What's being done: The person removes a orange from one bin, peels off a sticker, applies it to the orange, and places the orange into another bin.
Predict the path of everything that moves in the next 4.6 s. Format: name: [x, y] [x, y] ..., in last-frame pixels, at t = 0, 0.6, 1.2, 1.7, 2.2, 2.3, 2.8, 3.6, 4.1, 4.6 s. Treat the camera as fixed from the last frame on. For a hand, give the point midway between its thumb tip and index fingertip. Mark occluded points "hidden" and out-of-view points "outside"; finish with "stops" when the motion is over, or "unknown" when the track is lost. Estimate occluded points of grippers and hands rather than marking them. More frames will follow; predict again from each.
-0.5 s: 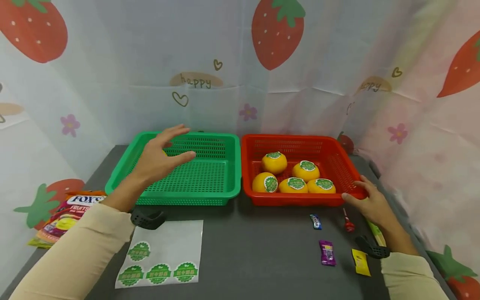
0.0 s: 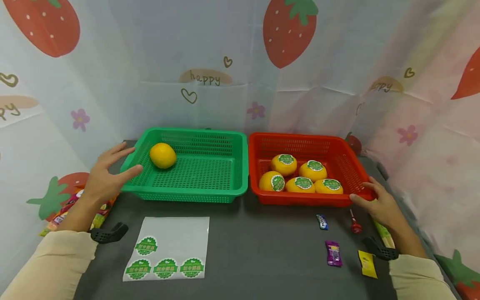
orange: [163, 155] [163, 155] [163, 155] [163, 155] [163, 156] [162, 156] [164, 153] [233, 221] [243, 244] [243, 243]
left hand: [142, 157] [137, 170] [137, 170] [137, 171] [132, 172] [134, 173] [133, 172] [133, 170] [125, 192] [151, 235]
right hand: [346, 186] [326, 153] [224, 132] [179, 147] [163, 156] [165, 158] [164, 153] [230, 216] [239, 236] [239, 236]

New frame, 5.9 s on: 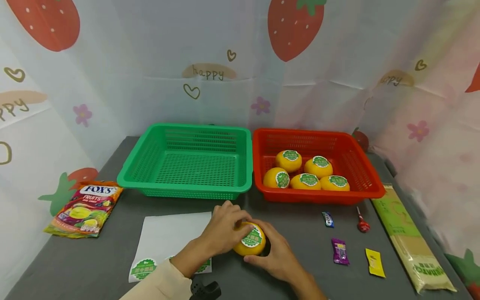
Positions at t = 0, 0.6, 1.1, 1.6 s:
right hand: [244, 232] [250, 219] [251, 220] [333, 178]

